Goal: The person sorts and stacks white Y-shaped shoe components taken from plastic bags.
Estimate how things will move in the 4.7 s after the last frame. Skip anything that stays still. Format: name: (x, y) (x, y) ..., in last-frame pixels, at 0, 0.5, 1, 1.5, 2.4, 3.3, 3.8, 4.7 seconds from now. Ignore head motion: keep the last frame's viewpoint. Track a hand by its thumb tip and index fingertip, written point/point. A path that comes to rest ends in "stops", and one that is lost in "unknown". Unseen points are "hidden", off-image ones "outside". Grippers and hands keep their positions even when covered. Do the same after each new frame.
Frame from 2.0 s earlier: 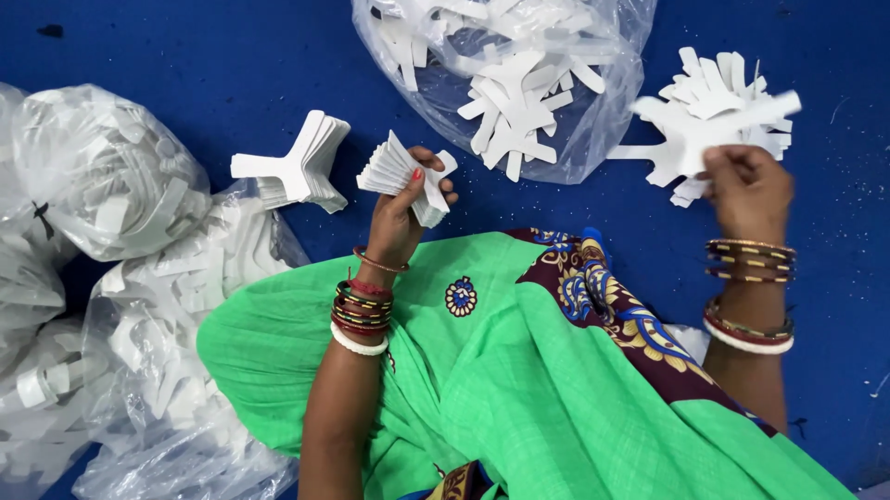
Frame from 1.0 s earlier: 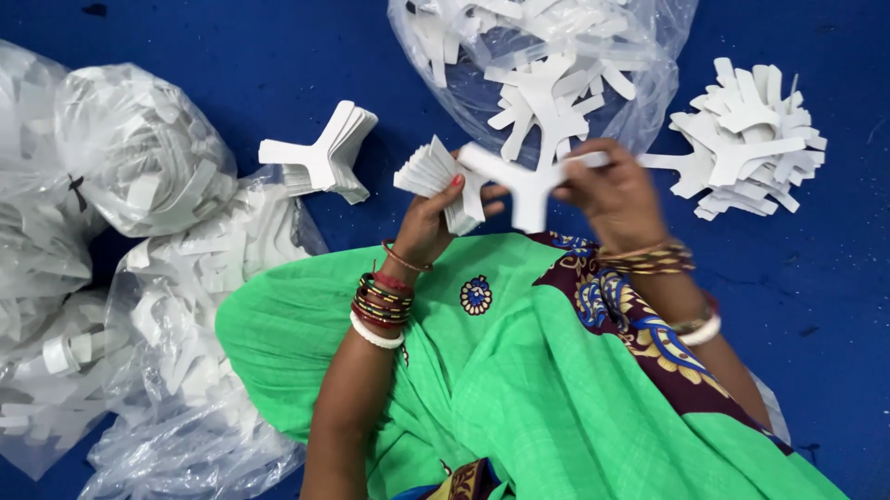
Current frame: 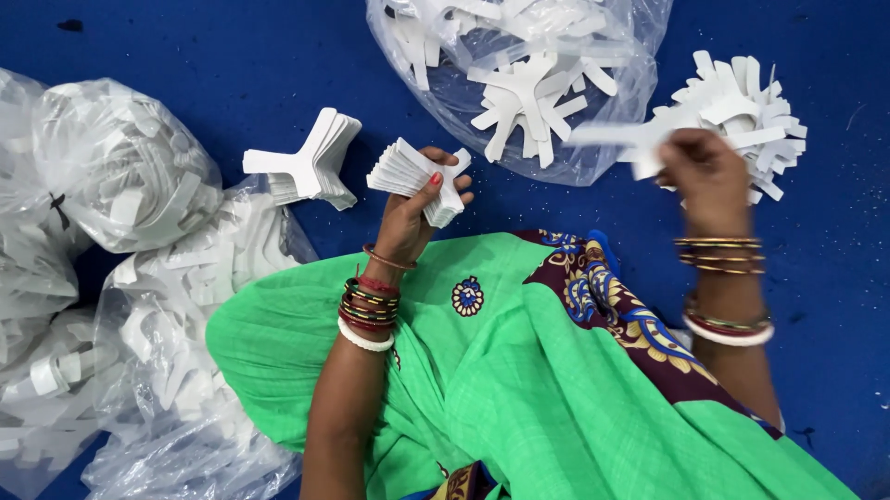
thick stack of white Y-shaped pieces: (419, 178) (419, 179) (413, 180) (419, 180) (418, 181) (409, 182) (423, 188) (423, 215)
white Y-shaped piece: (648, 137) (719, 137) (719, 137) hidden hidden hidden hidden hidden
white Y-shaped piece: (521, 83) (527, 84) (547, 97) (754, 121) (722, 136) stops
white Y-shaped piece: hidden hidden hidden hidden (526, 99) (483, 172) (453, 177) hidden
left hand: (437, 176)/(442, 154) (438, 178)/(444, 156) (433, 178)/(439, 157) (437, 178)/(442, 156) (434, 179)/(440, 158) (427, 177)/(436, 153) (441, 186)/(453, 154) (438, 217)/(422, 156)
right hand: (663, 149)/(669, 141) (543, 116)/(539, 96) (553, 126)/(559, 113) (764, 132)/(784, 112) (516, 117)/(512, 76) (507, 191)/(493, 173) (469, 200)/(469, 167) (453, 205)/(436, 210)

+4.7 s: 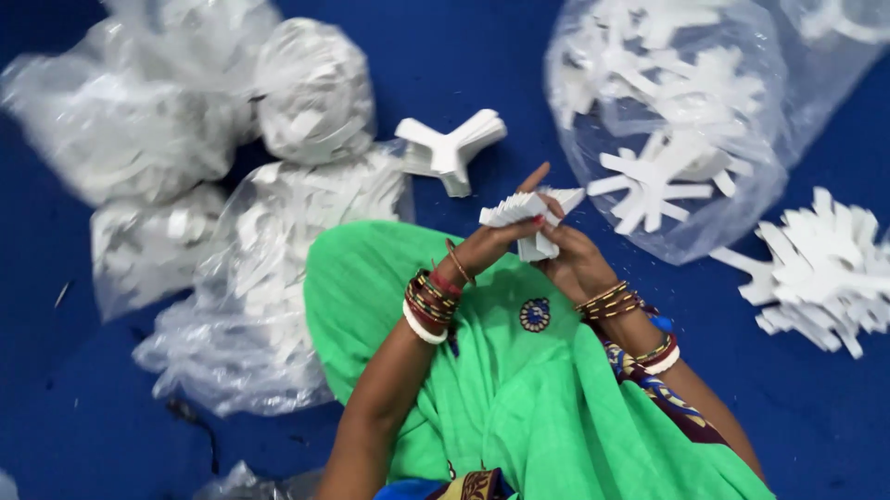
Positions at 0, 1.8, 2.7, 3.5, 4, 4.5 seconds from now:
thick stack of white Y-shaped pieces: (526, 219) (462, 94) stops
thin stack of white Y-shaped pieces: hidden hidden (598, 222) (547, 217) (535, 205) (548, 202)
white Y-shaped piece: hidden hidden hidden (657, 191) (663, 201) (560, 203)
left hand: (543, 227)/(552, 169) outside (566, 222)/(578, 196) (540, 187)/(582, 193) (528, 176)/(562, 196) (535, 182)/(571, 176)
right hand: (553, 225)/(534, 222) (559, 243)/(553, 229) (615, 240)/(612, 239) (581, 223)/(580, 218) (643, 208)/(701, 198) (579, 219)/(573, 207)

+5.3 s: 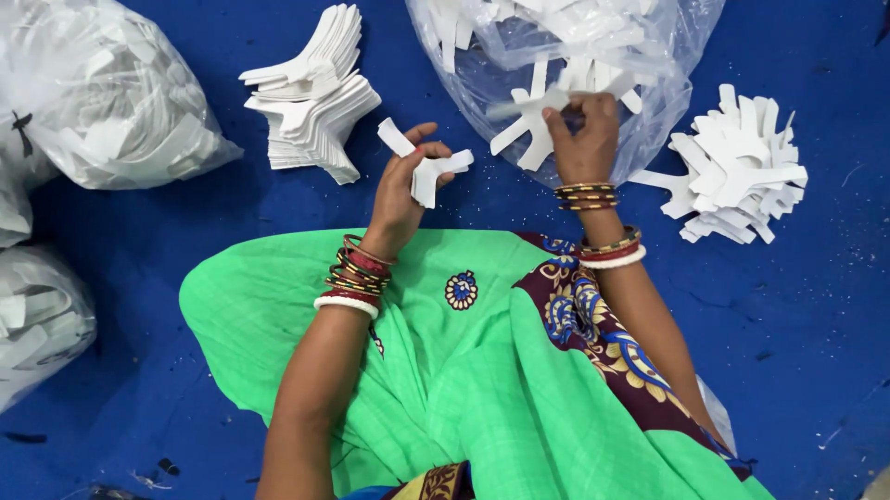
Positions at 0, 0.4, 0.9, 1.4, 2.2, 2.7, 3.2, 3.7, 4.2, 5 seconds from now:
thin stack of white Y-shaped pieces: (426, 165) (435, 169) (427, 165) (427, 166) (434, 170) (435, 163) (430, 156) (427, 154) (445, 175) (442, 170)
white Y-shaped piece: (548, 106) (533, 137) (428, 163) hidden hidden hidden hidden hidden hidden hidden
white Y-shaped piece: hidden hidden (536, 135) (538, 127) (520, 138) (487, 146) (439, 154) hidden hidden hidden
white Y-shaped piece: hidden hidden (510, 118) (510, 118) (510, 118) (510, 118) (514, 138) (638, 151) (832, 212) (832, 212)
white curved piece: hidden hidden hidden hidden hidden hidden hidden (596, 89) (608, 129) (520, 158)
left hand: (417, 145)/(433, 128) (430, 152)/(451, 138) (421, 139)/(467, 138) (421, 147)/(441, 137) (427, 147)/(451, 141) (429, 144)/(458, 126) (420, 145)/(433, 136) (425, 142)/(432, 129) (445, 167)/(451, 155) (441, 164)/(450, 151)
right hand: (548, 113)/(571, 108) (554, 133)/(551, 120) (442, 193)/(418, 181) (530, 154)/(550, 121) (517, 159)/(531, 137) (511, 152)/(518, 135) (516, 144)/(532, 123) (641, 169)/(646, 158) (600, 148)/(642, 115) (534, 130)/(518, 158)

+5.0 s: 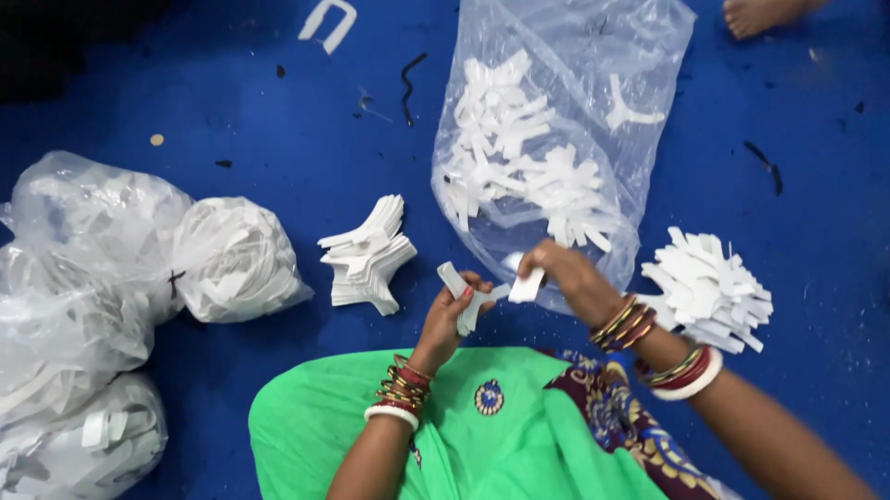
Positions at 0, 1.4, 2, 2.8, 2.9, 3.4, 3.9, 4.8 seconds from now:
white curved piece: (526, 278) (757, 252) stops
white Y-shaped piece: hidden hidden (568, 267) (741, 279) (741, 279) (741, 279) hidden hidden
white Y-shaped piece: hidden hidden (564, 246) (564, 246) (564, 246) (651, 272) (738, 286) hidden
white Y-shaped piece: hidden hidden hidden hidden hidden (583, 221) (583, 221) (587, 278)
right hand: (535, 259)/(526, 280) (593, 231)/(592, 219) (572, 282)/(567, 275) (631, 277)/(633, 277) (567, 264)/(582, 253) (645, 287)/(658, 269) (593, 281)/(596, 273) (603, 271)/(598, 257)

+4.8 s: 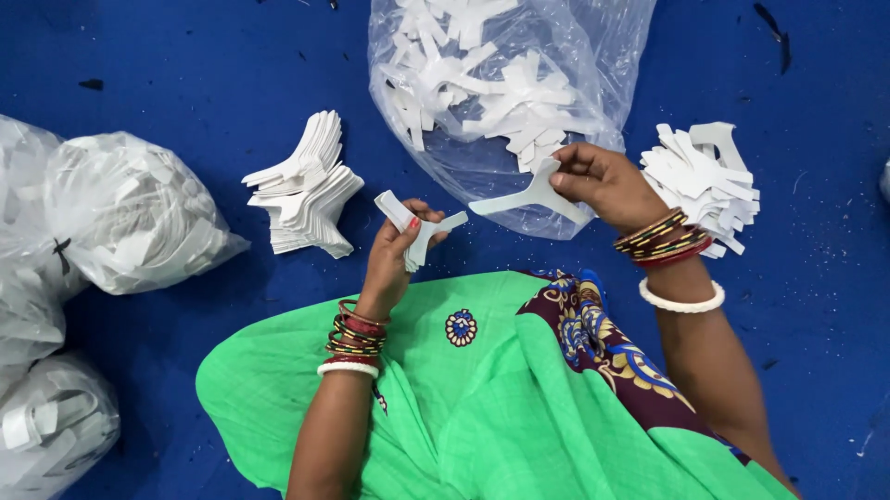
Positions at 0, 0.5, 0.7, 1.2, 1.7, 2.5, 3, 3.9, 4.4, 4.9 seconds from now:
white Y-shaped piece: (540, 193) (526, 198) (519, 206) (482, 202) (454, 215) hidden hidden hidden hidden hidden
white Y-shaped piece: hidden hidden hidden hidden hidden hidden (523, 155) (737, 174) (740, 195) (744, 217)
left hand: (417, 221)/(425, 208) (412, 227)/(419, 211) (416, 229)/(424, 216) (426, 215)/(434, 201) (437, 218)/(443, 189) (423, 226)/(426, 210) stops
right hand: (556, 182)/(549, 166) (539, 193)/(525, 171) (535, 196)/(531, 188) (493, 215)/(478, 213) (466, 230)/(464, 227) (541, 163)/(530, 141) (537, 160)/(536, 149) (726, 185)/(732, 153) (576, 139)/(562, 153) (510, 166)/(522, 141)

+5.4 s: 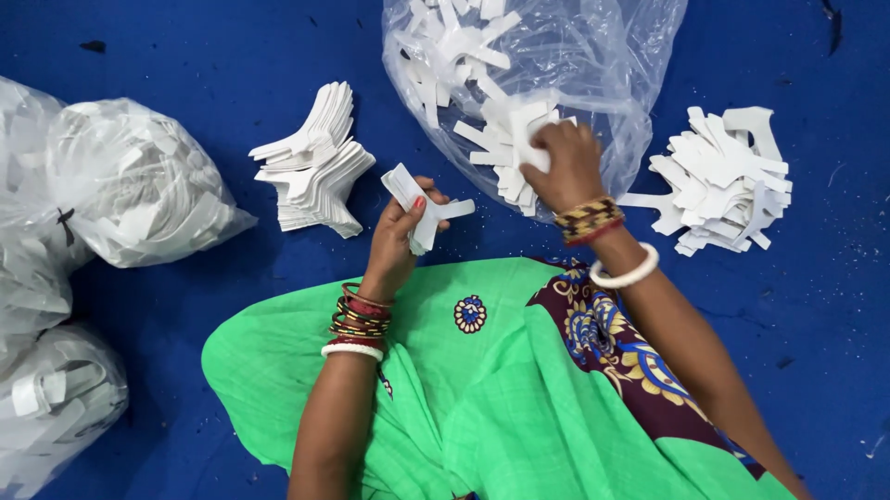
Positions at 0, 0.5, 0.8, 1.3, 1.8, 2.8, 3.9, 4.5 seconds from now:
white Y-shaped piece: (527, 136) (487, 198) (434, 204) hidden hidden hidden hidden hidden
white Y-shaped piece: hidden hidden (542, 151) (530, 160) (728, 163) (735, 167) hidden hidden
white Y-shaped piece: hidden hidden hidden hidden (530, 125) (551, 183) (741, 165) (741, 165)
white Y-shaped piece: hidden hidden hidden hidden hidden hidden (553, 183) (593, 172)
left hand: (419, 199)/(430, 182) (433, 201)/(442, 182) (419, 194)/(423, 178) (419, 197)/(419, 176) (426, 200)/(422, 178) (425, 197)/(427, 176) (428, 196)/(428, 175) (445, 203)/(445, 180)
right hand: (524, 169)/(534, 145) (500, 206)/(491, 194) (484, 197)/(486, 197) (552, 174)/(549, 163) (715, 193)/(724, 183) (554, 197)/(559, 188) (665, 188)/(679, 178) (581, 191)/(595, 185)

